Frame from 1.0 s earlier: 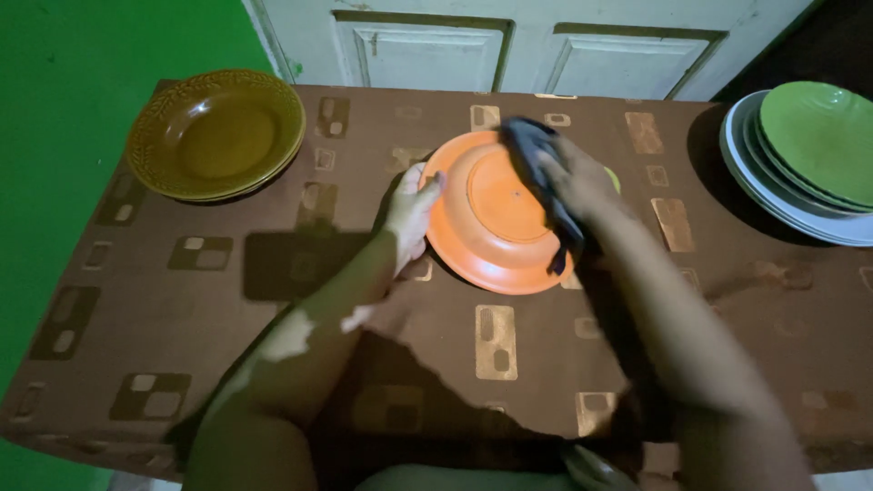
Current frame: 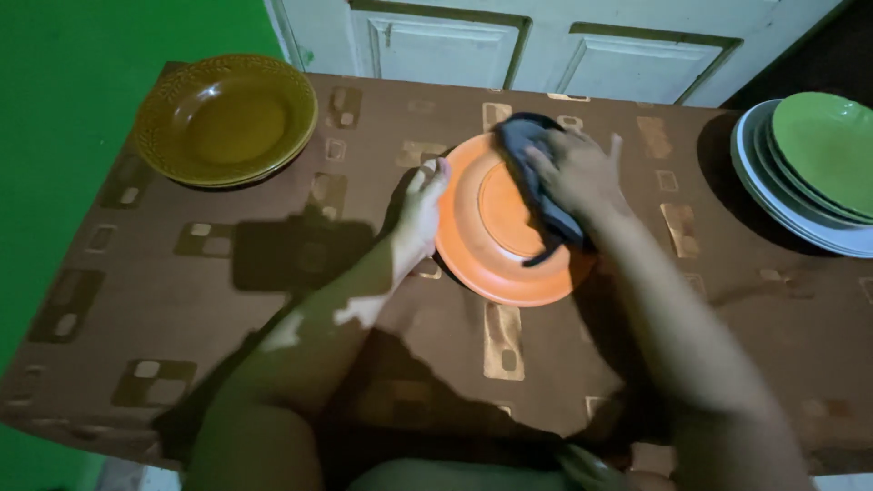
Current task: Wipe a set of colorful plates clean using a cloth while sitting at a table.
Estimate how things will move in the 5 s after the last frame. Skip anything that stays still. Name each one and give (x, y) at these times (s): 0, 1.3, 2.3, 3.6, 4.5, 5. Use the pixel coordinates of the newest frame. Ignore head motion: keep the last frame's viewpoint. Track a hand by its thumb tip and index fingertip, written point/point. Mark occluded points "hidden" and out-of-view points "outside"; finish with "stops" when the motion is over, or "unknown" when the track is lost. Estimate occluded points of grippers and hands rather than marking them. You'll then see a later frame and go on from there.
orange plate: (516, 218) (516, 211) (518, 213) (512, 215) (555, 247) (549, 245)
gray and green cloth: (543, 184) (556, 260) (568, 264) (610, 276) (533, 227) (604, 251)
left hand: (448, 161)/(446, 164) (455, 172)/(453, 172) (445, 156)/(438, 156) (427, 159)/(461, 159) (476, 198)/(480, 172) (476, 203)/(484, 180)
right hand: (524, 152)/(541, 138) (525, 273)/(548, 223) (532, 284)/(551, 229) (603, 270)/(621, 262) (507, 244)/(528, 185) (585, 254)/(599, 202)

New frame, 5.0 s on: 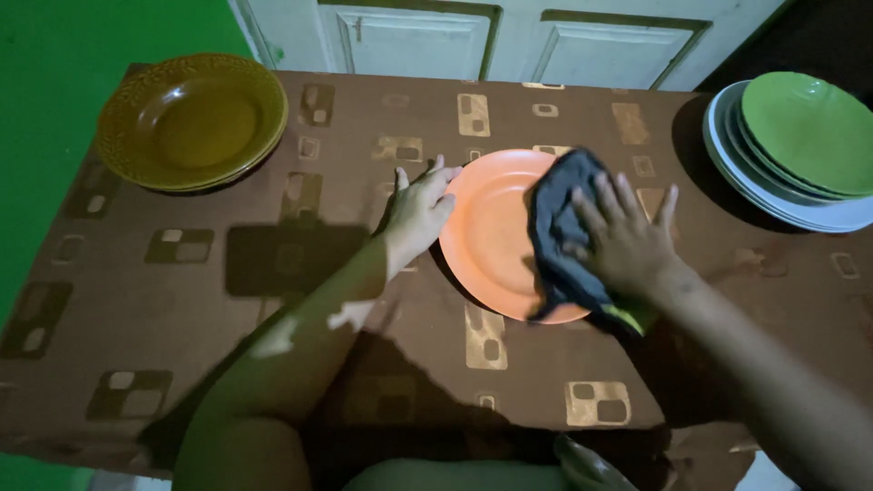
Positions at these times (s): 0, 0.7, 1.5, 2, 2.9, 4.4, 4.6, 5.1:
orange plate: (527, 236) (532, 238) (531, 241) (526, 240) (528, 236) (527, 231) (537, 214) (472, 136)
gray and green cloth: (580, 239) (547, 268) (506, 210) (535, 205) (544, 174) (580, 194) (671, 151) (570, 240)
left hand: (453, 197)/(460, 174) (451, 200)/(458, 175) (448, 202)/(453, 173) (448, 204)/(452, 176) (500, 229)/(481, 176) (471, 216)/(468, 165) (467, 207)/(456, 167) (413, 162)/(372, 140)
right hand: (562, 243)/(573, 191) (529, 275)/(524, 222) (482, 204)/(496, 148) (527, 185)/(535, 147) (548, 145)/(558, 109) (596, 169)/(608, 139) (625, 140)/(631, 132) (529, 201)/(531, 179)

